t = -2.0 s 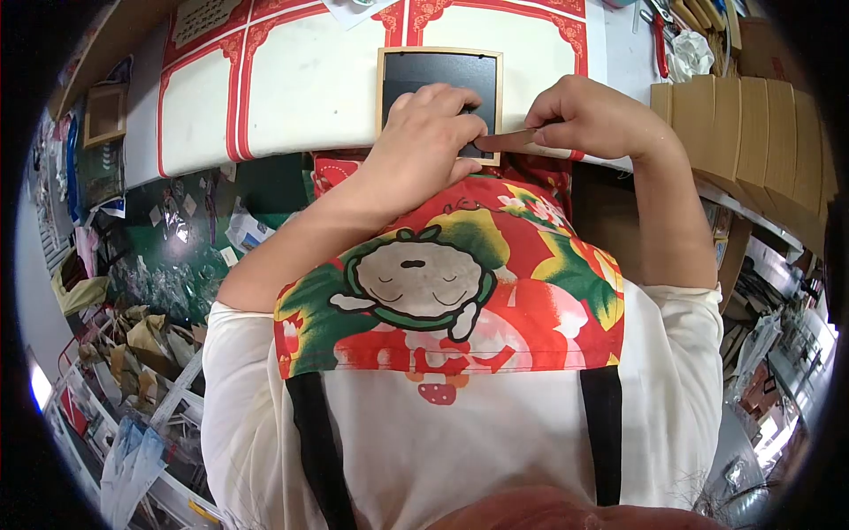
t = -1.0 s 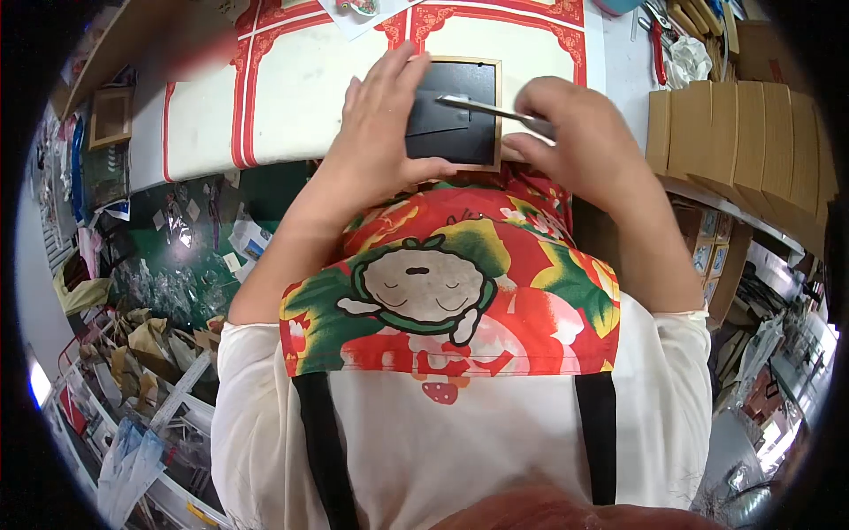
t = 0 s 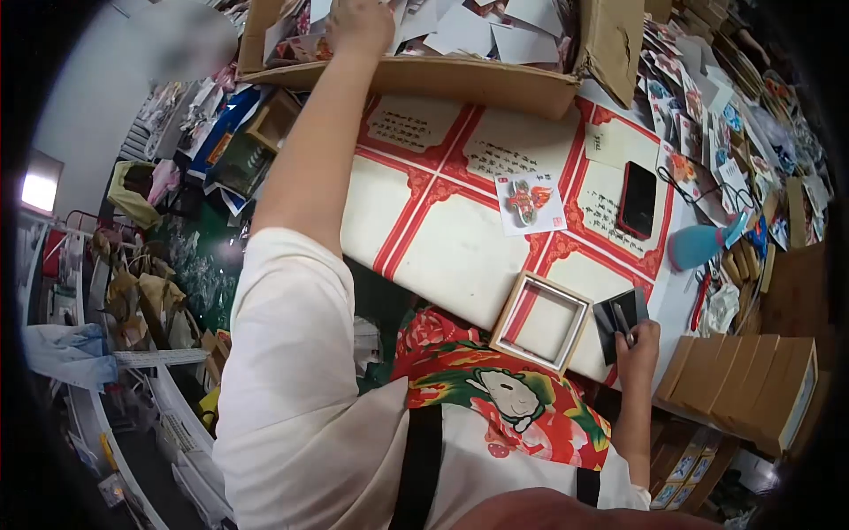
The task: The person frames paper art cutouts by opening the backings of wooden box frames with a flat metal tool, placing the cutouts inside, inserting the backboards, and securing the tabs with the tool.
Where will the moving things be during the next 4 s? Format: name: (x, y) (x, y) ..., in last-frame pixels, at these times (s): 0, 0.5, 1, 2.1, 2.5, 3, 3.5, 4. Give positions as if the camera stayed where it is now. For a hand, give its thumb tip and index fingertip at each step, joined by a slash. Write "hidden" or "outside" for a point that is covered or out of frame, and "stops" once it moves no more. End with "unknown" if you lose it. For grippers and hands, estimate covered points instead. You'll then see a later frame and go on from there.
flat metal spatula tool: (624, 325) (620, 327) (657, 304) (619, 321) (619, 319) (588, 312) (565, 314) (568, 341)
paper art card with red kite cutout: hidden (373, 23) (568, 190) (554, 320) (553, 319) (546, 315) stops
left hand: (379, 1)/outside (344, 24)/(348, 22) (489, 172)/(497, 168) (510, 286)/(508, 272) (511, 287)/(510, 271) (517, 305)/(511, 274) (519, 306)/(514, 272) (519, 312)/(512, 270)
right hand: (621, 336)/(634, 334) (619, 337)/(631, 335) (630, 308)/(625, 299) (584, 330)/(594, 336) (586, 327)/(595, 334) (574, 329)/(586, 325) (568, 330)/(578, 324) (566, 348)/(585, 344)

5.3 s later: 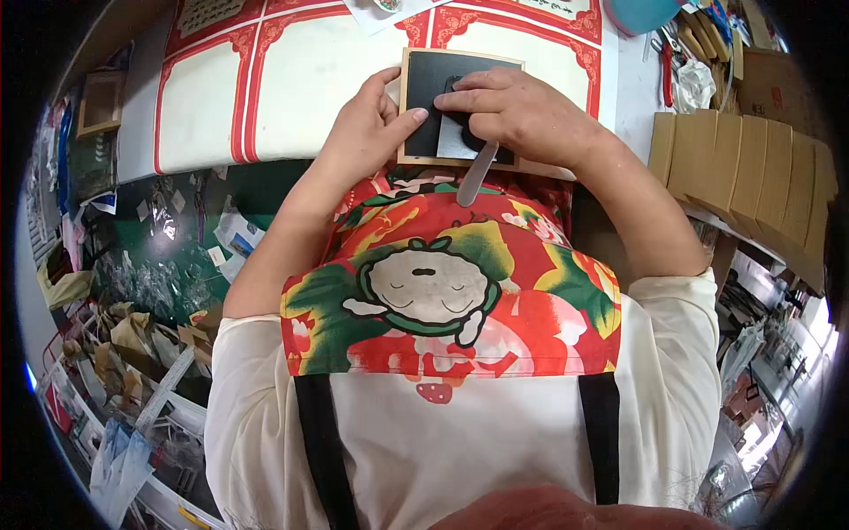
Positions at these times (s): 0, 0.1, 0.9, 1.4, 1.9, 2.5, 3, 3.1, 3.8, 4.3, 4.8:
flat metal spatula tool: (483, 162) (483, 161) (482, 172) (478, 180) (497, 188) (488, 162) (471, 175) (474, 170) (571, 83) (549, 83) (536, 75)
wooden box frame: (462, 109) (461, 109) (460, 116) (457, 123) stops
left hand: (417, 115)/(396, 76) (417, 113)/(398, 76) (408, 87)/(394, 65) (420, 71)/(413, 62) (379, 45)/(409, 56) (420, 91)/(413, 61) (422, 75)/(407, 57) (420, 75)/(407, 58) (416, 75)/(413, 53) (420, 77)/(414, 60) (417, 83)/(414, 62)
right hand: (489, 130)/(490, 126) (491, 130)/(489, 127) (486, 146)/(499, 137) (482, 154)/(495, 146) (489, 149)/(507, 143) (487, 135)/(500, 131) (484, 148)/(489, 141) (480, 148)/(482, 140) (577, 95)/(584, 95) (564, 83)/(569, 92) (553, 77)/(560, 80)

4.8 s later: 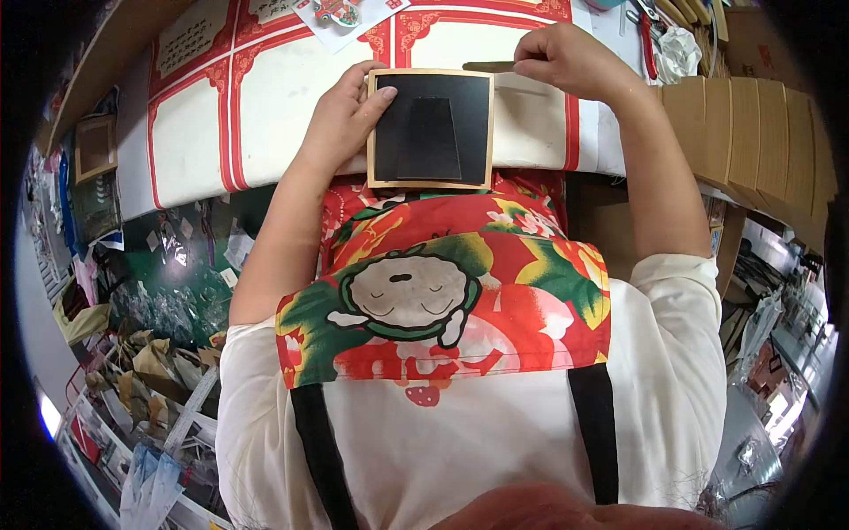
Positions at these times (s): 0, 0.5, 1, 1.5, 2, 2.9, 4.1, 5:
flat metal spatula tool: (504, 66) (511, 35) (500, 60) (480, 89) (436, 121) (419, 165) (416, 87) (488, 88)
black backboard with stand: (430, 129) (432, 129) (435, 123) (427, 123) (430, 121) (425, 112) (428, 119) (444, 120)
left hand: (385, 93)/(381, 72) (389, 89)/(380, 70) (399, 111)/(375, 62) (378, 141)/(383, 112) (387, 172)/(380, 151) (391, 178)/(374, 108) (396, 123)/(392, 76) (445, 132)/(450, 81)
right hand: (521, 65)/(530, 67) (503, 61)/(520, 57) (472, 83)/(494, 77) (463, 127)/(479, 105) (444, 142)/(454, 125) (436, 159)/(452, 149) (449, 105)/(424, 87) (518, 121)/(499, 96)

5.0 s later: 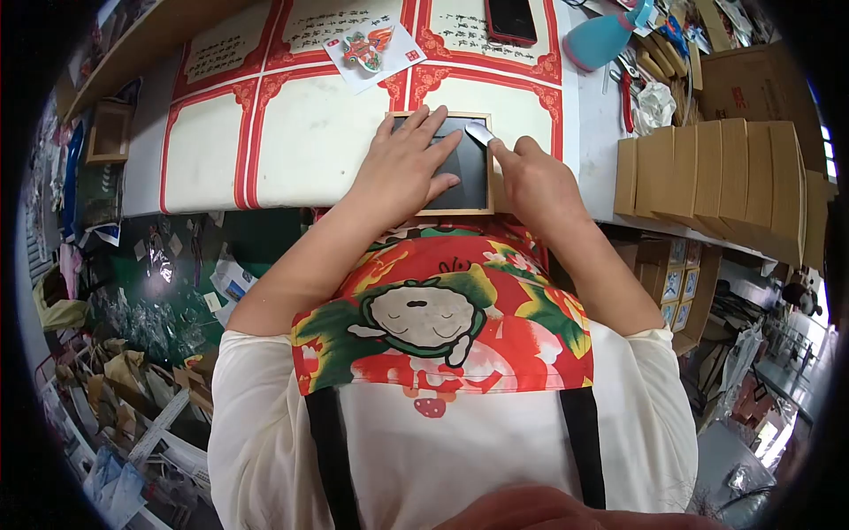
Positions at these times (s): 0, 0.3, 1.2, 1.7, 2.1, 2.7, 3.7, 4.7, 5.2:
flat metal spatula tool: (488, 140) (525, 190) (497, 182) (524, 153) (494, 208) hidden (817, 280) hidden hidden
wooden box frame: (440, 163) (439, 163) (442, 165) (420, 163) (418, 115) (543, 71) (820, 208) hidden hidden
black backboard with stand: (448, 166) (452, 166) (441, 159) (406, 157) (434, 137) (516, 85) hidden hidden hidden
left hand: (448, 177)/(456, 131) (456, 180)/(469, 136) (473, 194)/(483, 158) (374, 144)/(369, 154) (413, 117)/(424, 109) (455, 73)/(456, 54) (293, 108)/(304, 97) (104, 142)/(91, 162) (108, 143)/(91, 161)
right hand: (511, 170)/(496, 148) (547, 195)/(529, 185) (511, 165)/(518, 164) (511, 181)/(514, 180) (468, 243)/(519, 207) (588, 180)/(627, 201) (808, 249)/(808, 266) unknown

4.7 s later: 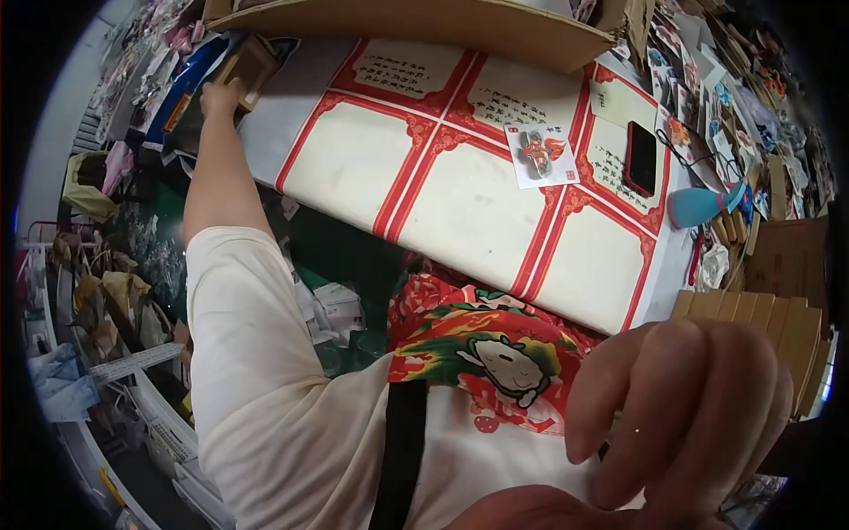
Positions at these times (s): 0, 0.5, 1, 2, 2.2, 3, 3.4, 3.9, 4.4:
flat metal spatula tool: hidden hidden hidden (669, 268) (652, 261) (614, 240) (602, 245) (573, 239) (574, 230)
wooden box frame: (247, 70) (247, 74) (246, 71) (561, 264) (561, 267) (558, 264) (564, 263) (566, 269) (565, 272)
left hand: (237, 79)/(211, 87) (243, 82)/(215, 87) (202, 71)/(209, 80) (521, 312)/(536, 299) (517, 308)/(535, 290) (526, 229)/(525, 216) (522, 261)/(526, 227) (547, 241)/(549, 213) (551, 229)/(545, 220)
right hand: outside/(688, 509) (698, 519)/(685, 495) (716, 517)/(710, 504) (653, 273)/(661, 265) (651, 264)/(645, 250) (619, 251)/(621, 246) (610, 256)/(610, 250) (588, 250)/(586, 244) (584, 237)/(587, 238)

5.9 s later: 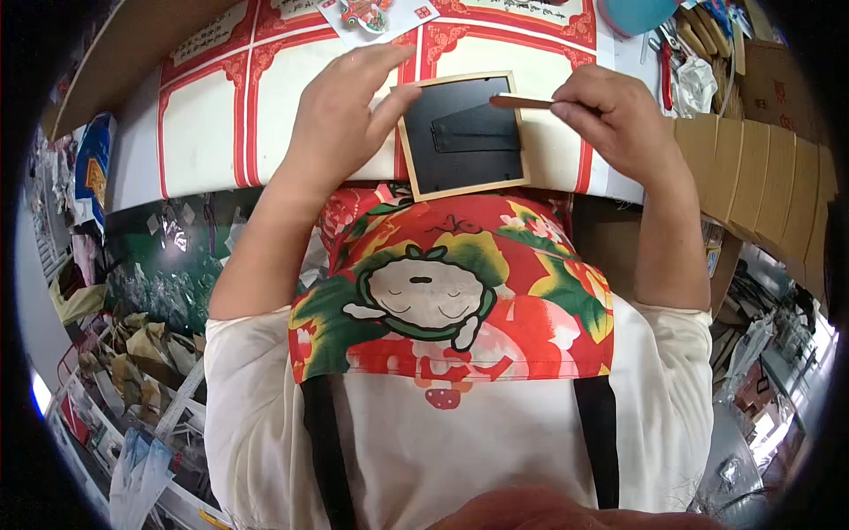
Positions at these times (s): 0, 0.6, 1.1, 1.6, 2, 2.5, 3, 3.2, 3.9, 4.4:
flat metal spatula tool: (535, 103) (461, 165) (458, 182) (538, 162) (528, 162) (519, 197) (458, 181) (452, 182) (456, 117) (585, 57)
black backboard with stand: (463, 136) (455, 139) (456, 142) (466, 149) (461, 137) (461, 139) (457, 148) (454, 144) (458, 141) (575, 82)
left hand: (413, 89)/(408, 49) (435, 202)/(425, 166) (435, 198)/(420, 180) (455, 200)/(448, 160) (491, 189)/(489, 153) (489, 191)/(486, 165) (420, 213)/(412, 161) (425, 200)/(415, 180) (428, 207)/(386, 111) (398, 169)/(367, 118)
right hand: (559, 108)/(560, 102) (479, 157)/(487, 154) (479, 183)/(492, 176) (557, 164)/(562, 157) (548, 162)/(551, 158) (558, 213)/(554, 209) (479, 179)/(487, 174) (478, 184)/(485, 179) (478, 148)/(481, 115) (589, 93)/(612, 75)

